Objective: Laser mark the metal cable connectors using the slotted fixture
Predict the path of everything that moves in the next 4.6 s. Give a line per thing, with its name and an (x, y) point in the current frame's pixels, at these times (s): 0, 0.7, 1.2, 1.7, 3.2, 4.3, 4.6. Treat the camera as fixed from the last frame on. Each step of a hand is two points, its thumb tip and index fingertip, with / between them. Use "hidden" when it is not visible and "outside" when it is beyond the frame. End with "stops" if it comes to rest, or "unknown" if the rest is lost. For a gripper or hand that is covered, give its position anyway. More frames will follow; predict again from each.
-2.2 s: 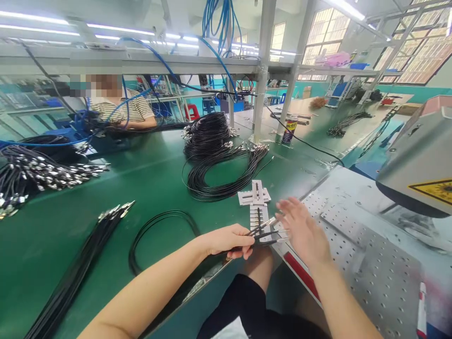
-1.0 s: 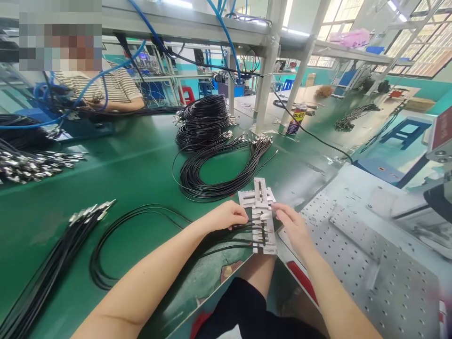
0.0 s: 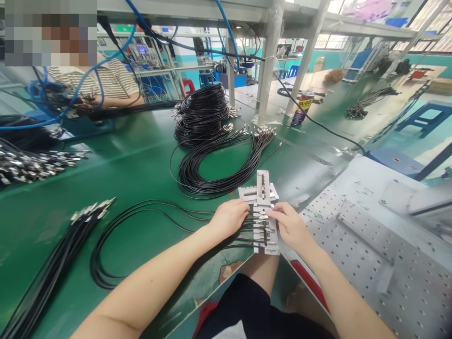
left hand: (246, 211)/(249, 212) (245, 218)/(249, 214) (241, 214)/(241, 219) (243, 220)/(256, 217) (243, 218)/(244, 222) (239, 226)/(240, 231) (245, 228)/(245, 232)
right hand: (281, 216)/(265, 215) (284, 219)/(267, 214) (286, 222)/(268, 216) (279, 223)/(265, 220) (284, 229)/(266, 224) (290, 237)/(268, 227) (286, 236)/(267, 232)

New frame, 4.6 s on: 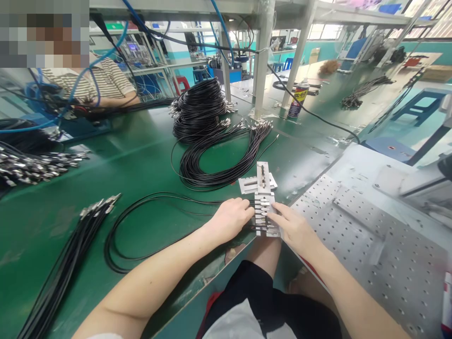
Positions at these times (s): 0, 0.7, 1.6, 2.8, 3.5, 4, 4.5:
left hand: (246, 214)/(247, 218) (245, 218)/(256, 214) (240, 215)/(242, 219) (245, 221)/(245, 225) (247, 225)/(252, 226) (251, 231)/(260, 225) (242, 217)/(240, 218)
right hand: (285, 219)/(268, 216) (283, 217)/(268, 216) (289, 223)/(268, 219) (292, 227)/(270, 216) (291, 231)/(269, 225) (288, 232)/(270, 224) (276, 230)/(267, 213)

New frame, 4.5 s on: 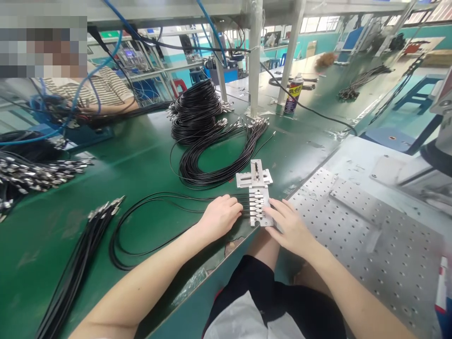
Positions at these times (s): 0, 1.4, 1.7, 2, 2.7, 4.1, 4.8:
looped bunch of black cables with metal connectors: (155, 196) (171, 188) (171, 188) (167, 189) (168, 191) (161, 193) (161, 190)
left hand: (240, 212)/(238, 213) (245, 212)/(244, 219) (245, 212)/(244, 220) (245, 212)/(245, 219) (246, 217)/(247, 225) (248, 197)/(248, 198) (247, 196)/(250, 201)
right hand: (273, 223)/(263, 207) (265, 229)/(260, 209) (264, 228)/(261, 209) (266, 227)/(261, 209) (267, 232)/(262, 215) (272, 222)/(262, 205) (274, 221)/(262, 197)

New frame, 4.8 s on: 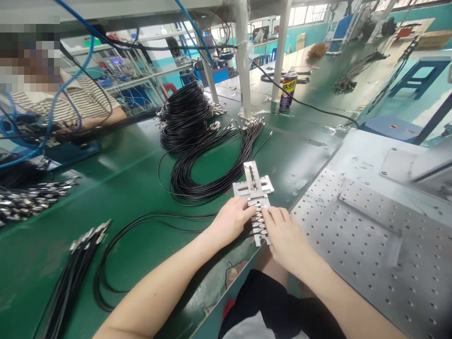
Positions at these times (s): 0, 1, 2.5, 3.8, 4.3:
left hand: (247, 210)/(250, 215) (254, 219)/(263, 211) (241, 218)/(236, 223) (249, 221)/(256, 211) (261, 219)/(255, 218)
right hand: (279, 236)/(263, 210) (275, 199)/(265, 188) (277, 228)/(263, 214) (278, 230)/(263, 217) (282, 226)/(265, 223)

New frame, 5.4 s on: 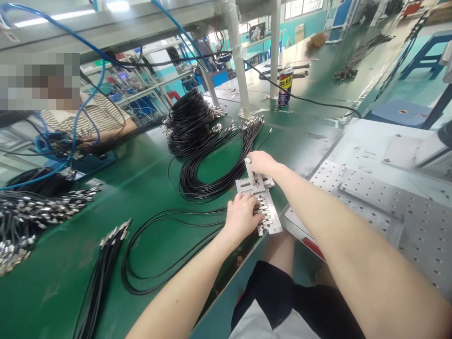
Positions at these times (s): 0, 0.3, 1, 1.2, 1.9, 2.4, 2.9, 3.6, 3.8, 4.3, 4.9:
looped bunch of black cables with metal connectors: (162, 214) (160, 218) (158, 221) (162, 216) (171, 208) (174, 203) (178, 200) (162, 215) (161, 215) (166, 211) (169, 208)
slotted metal cover plate: (254, 173) (257, 187) (254, 173) stops
left hand: (261, 214)/(258, 207) (261, 214)/(256, 207) (256, 220)/(253, 222) (246, 222)/(245, 225) (243, 222)/(246, 229) (250, 223)/(253, 232) (249, 223)/(252, 227) (254, 224)/(256, 225) (246, 219)/(249, 222) (247, 220)/(250, 222) (244, 227)/(258, 219)
right hand: (254, 164)/(246, 160) (260, 176)/(259, 182) (257, 160)/(252, 154) (257, 167)/(252, 160) (280, 227)/(265, 214) (277, 225)/(267, 214) (286, 216)/(277, 204) (272, 219)/(272, 229) (286, 212)/(274, 205) (289, 227)/(269, 215) (278, 225)/(268, 214)

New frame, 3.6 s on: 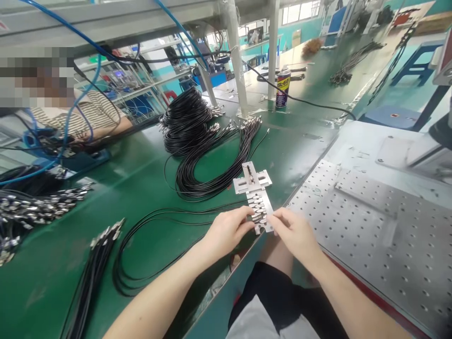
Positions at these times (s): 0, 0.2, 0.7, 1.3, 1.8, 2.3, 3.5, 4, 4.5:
looped bunch of black cables with metal connectors: (157, 213) (156, 212) (162, 209) (164, 206) (156, 212) (157, 210) (142, 222) (147, 217) (221, 225)
grooved metal fixture base: (261, 210) (262, 210) (261, 210) (260, 208) (260, 211) (264, 211) (259, 215) (264, 215) (342, 219)
slotted metal cover plate: (251, 175) (251, 175) (251, 175) (251, 175) (251, 175) (251, 175) (261, 210) (266, 210) (343, 211)
left hand: (252, 221)/(254, 223) (244, 217)/(247, 221) (244, 218)/(248, 220) (242, 225)/(255, 217) (252, 225)/(257, 220) (265, 231)/(262, 208) (245, 207)/(248, 202) (252, 202)/(257, 201) (310, 208)/(322, 208)
right hand: (269, 216)/(270, 226) (283, 209)/(272, 203) (287, 225)/(267, 213) (275, 222)/(265, 212) (273, 209)/(265, 202) (272, 198)/(265, 199) (269, 234)/(264, 229) (267, 231)/(273, 230) (365, 237)/(369, 238)

